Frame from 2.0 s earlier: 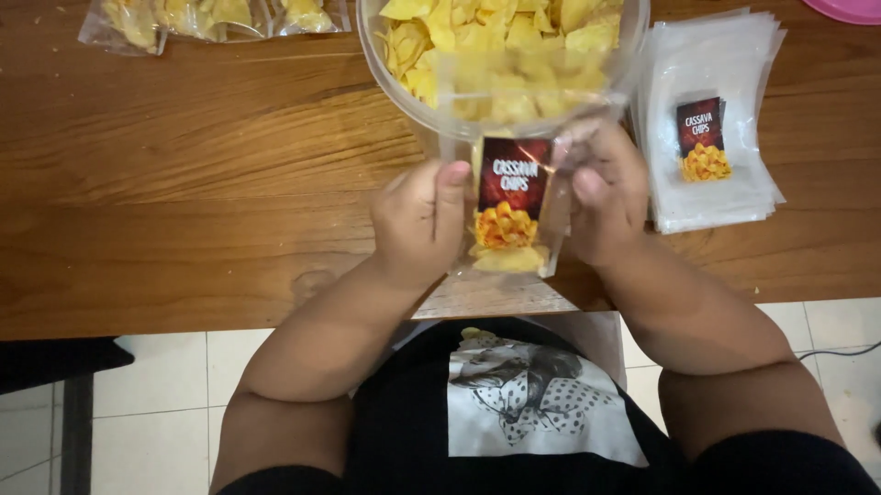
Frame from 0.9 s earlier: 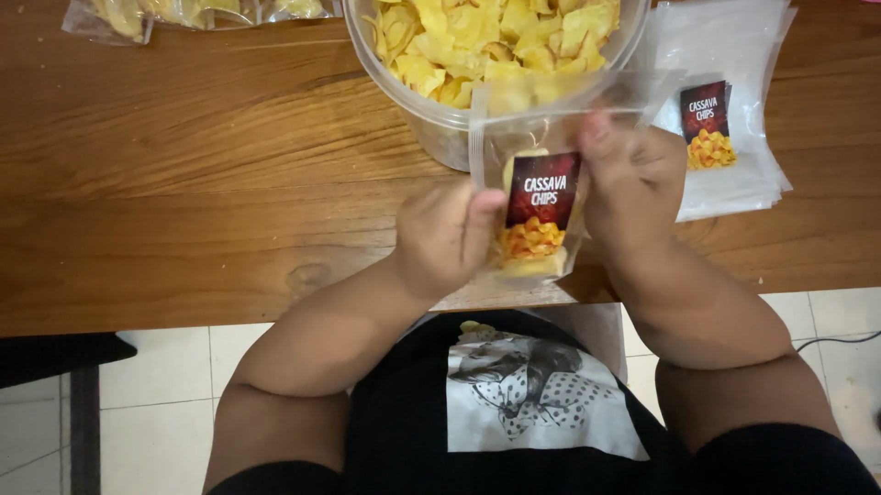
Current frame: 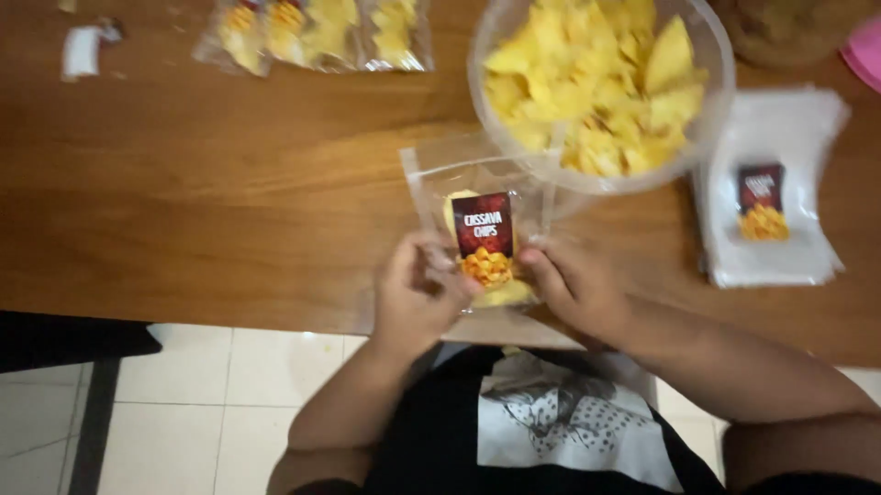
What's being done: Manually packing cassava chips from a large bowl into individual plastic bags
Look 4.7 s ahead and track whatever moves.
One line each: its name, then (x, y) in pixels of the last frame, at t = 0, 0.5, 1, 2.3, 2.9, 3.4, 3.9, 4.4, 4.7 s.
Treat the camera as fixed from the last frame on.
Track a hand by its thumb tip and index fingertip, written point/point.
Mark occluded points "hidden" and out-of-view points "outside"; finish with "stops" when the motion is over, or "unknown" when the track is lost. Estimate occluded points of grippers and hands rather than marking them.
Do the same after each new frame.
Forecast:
filled cassava chips bag: (483, 227) (339, 57) (323, 2) (361, 17) stops
clear labelled plastic bag: (764, 193) (764, 193) (764, 193) (512, 168) (552, 176) (542, 279) (544, 270) stops
left hand: (481, 278)/(445, 246) (349, 104)/(327, 90) (335, 34)/(329, 34) (528, 210)/(479, 173) (529, 176)/(532, 167) (587, 351)/(619, 161) (599, 305)/(577, 181) (596, 299)/(568, 181) (586, 294)/(557, 181)
right hand: (520, 256)/(523, 266) (359, 129)/(382, 92) (350, 28)/(369, 35) (526, 172)/(559, 152) (576, 136)/(617, 90) (575, 211)/(571, 207) (576, 273)/(565, 260) (571, 256)/(552, 247) (563, 253)/(542, 253)

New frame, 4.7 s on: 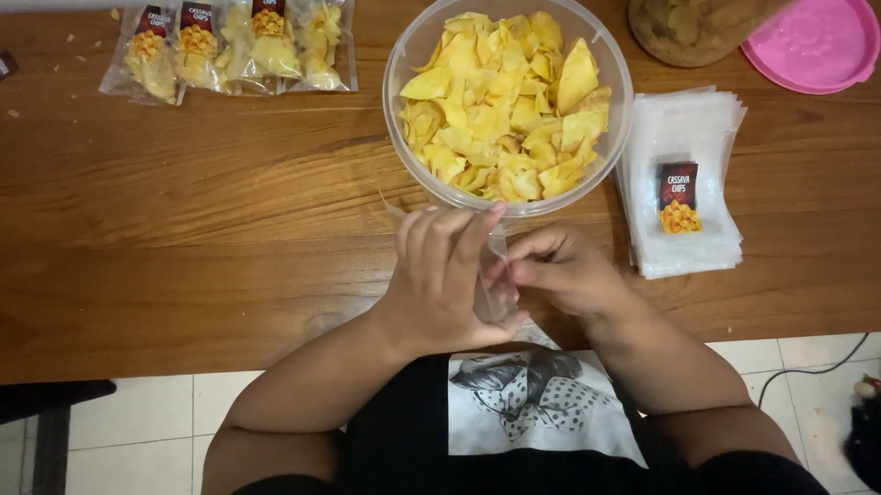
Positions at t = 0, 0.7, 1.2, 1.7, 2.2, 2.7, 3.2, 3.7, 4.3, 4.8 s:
clear labelled plastic bag: (493, 272) (492, 290) (416, 229) (413, 228) (401, 236) (403, 228) (496, 306) (536, 298) (494, 286) (492, 267)
left hand: (536, 315)/(494, 211) (534, 351)/(530, 232) (506, 310)/(521, 247) (497, 303)/(527, 226) (500, 283)/(549, 230) (533, 377)/(532, 246) (523, 349)/(533, 237) (522, 387)/(553, 246) (500, 365)/(538, 259) (511, 311)/(534, 229)
right hand: (510, 276)/(491, 274) (490, 308)/(481, 276) (494, 297)/(491, 279) (483, 287)/(475, 276) (486, 274)/(469, 268) (516, 271)/(503, 273) (499, 349)/(496, 332) (581, 361)/(579, 329) (580, 89)/(565, 39) (576, 71)/(585, 38)

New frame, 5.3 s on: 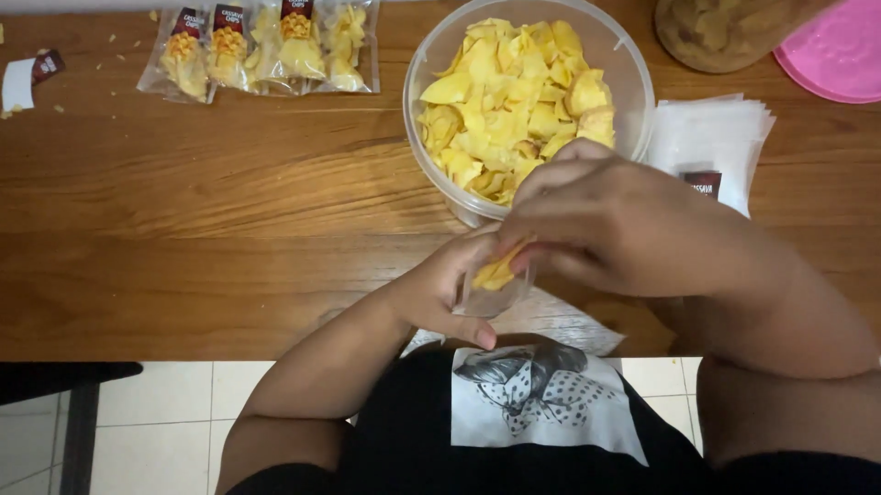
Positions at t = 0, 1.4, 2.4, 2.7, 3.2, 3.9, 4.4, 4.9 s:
clear labelled plastic bag: (493, 286) (489, 287) (481, 270) (480, 279) (479, 283) (488, 269) stops
small pinch of cassava chips: hidden hidden (515, 196) (477, 258) (476, 291) hidden hidden hidden
left hand: (494, 343)/(529, 267) (507, 340)/(537, 252) (499, 316)/(523, 236) (497, 323)/(523, 235) (499, 328)/(528, 244) (510, 309)/(526, 236) stops
right hand: (514, 270)/(502, 255) (502, 68)/(470, 41) (510, 209)/(516, 179) (488, 269)/(480, 257) (502, 292)/(499, 293) (487, 176)/(461, 105) (507, 82)/(496, 10) (547, 116)/(508, 72)

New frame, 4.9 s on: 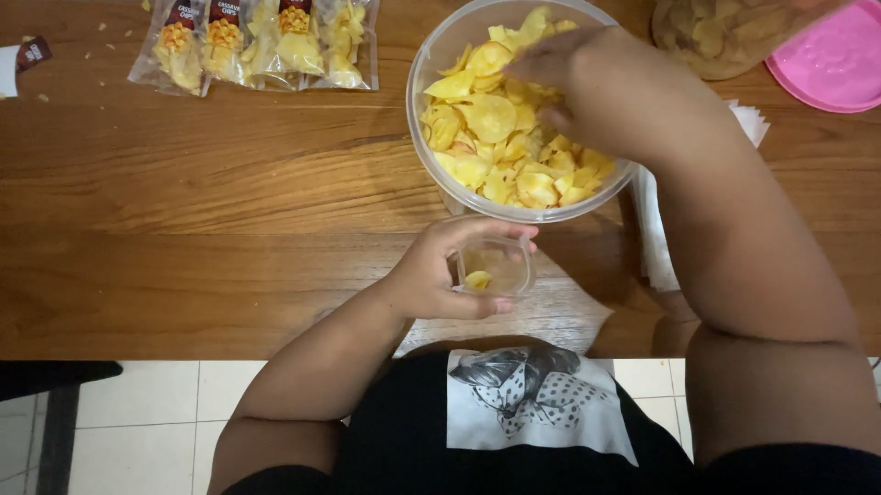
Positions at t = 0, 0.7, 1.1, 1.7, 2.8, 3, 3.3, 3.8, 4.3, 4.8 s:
large long cassava chip: hidden hidden (510, 63) (514, 121) stops
left hand: (514, 311)/(529, 231) (515, 311)/(528, 230) (515, 310)/(532, 232) (507, 310)/(529, 232) (497, 300)/(517, 232) (499, 300)/(510, 212) (501, 302)/(522, 229) stops
right hand: (548, 114)/(510, 69) (551, 115)/(530, 82) (547, 98)/(529, 55) (559, 161)/(529, 128) (509, 246)/(490, 237) (516, 246)/(486, 236) (496, 259)/(474, 238) (606, 94)/(610, 88) (546, 162)/(577, 152) (563, 157)/(566, 160)

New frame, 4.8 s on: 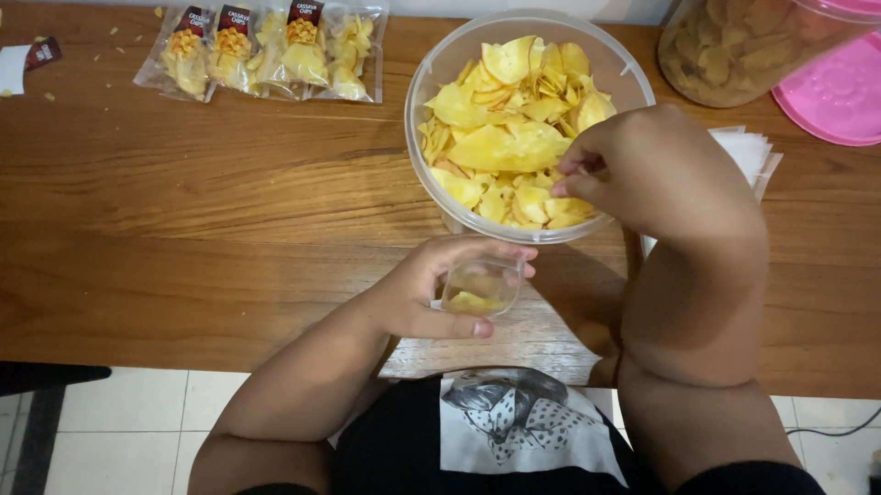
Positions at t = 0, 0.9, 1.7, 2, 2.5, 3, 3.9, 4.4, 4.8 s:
large long cassava chip: (507, 148) (508, 140) (517, 176) stops
small bunch of cassava chips: hidden hidden (511, 239) (470, 280) (475, 292) hidden hidden hidden hidden
left hand: (497, 333)/(527, 253) (498, 330)/(527, 256) (494, 326)/(522, 253) (495, 329)/(509, 281) (495, 338)/(527, 253) stops
right hand: (566, 182)/(568, 184) (530, 194)/(527, 114) (521, 260)/(507, 246) (490, 289)/(476, 268) (585, 122)/(567, 109) (543, 184)/(524, 109) (556, 178)/(528, 138) (560, 176)/(520, 146) (562, 179)/(533, 161)

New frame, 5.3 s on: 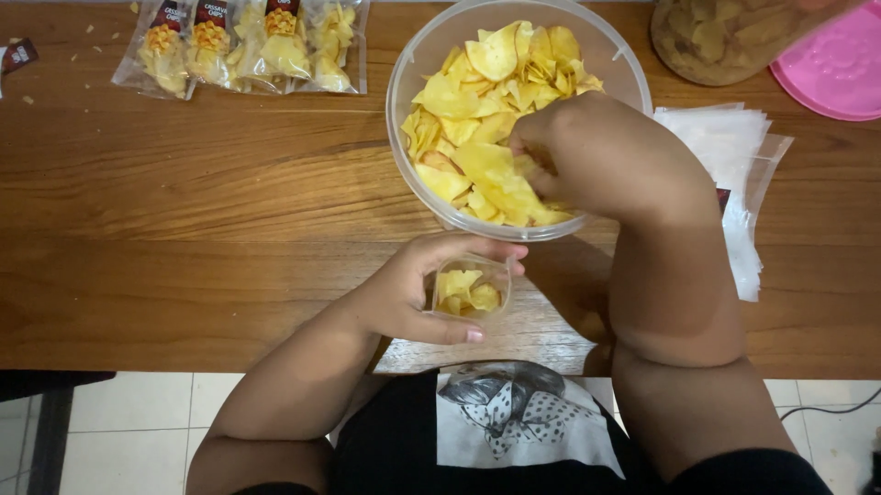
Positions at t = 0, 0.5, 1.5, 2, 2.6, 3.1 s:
clear labelled plastic bag: (471, 289) (467, 284) (445, 291) (446, 296) (474, 295) (471, 294)
large long cassava chip: (498, 180) (498, 180) (498, 180) (498, 180) (498, 180) (469, 93)
few yellow cassava chips: hidden (526, 135) (442, 289) (449, 294) hidden hidden
left hand: (485, 337)/(516, 252) (484, 333)/(513, 247) (477, 338)/(473, 293) (473, 322)/(473, 283) (489, 343)/(521, 260) (484, 340)/(516, 255)
right hand: (542, 163)/(558, 175) (527, 140)/(524, 127) (426, 320)/(411, 300) (449, 281)/(414, 285) (508, 214)/(497, 132) (513, 115)/(538, 53)

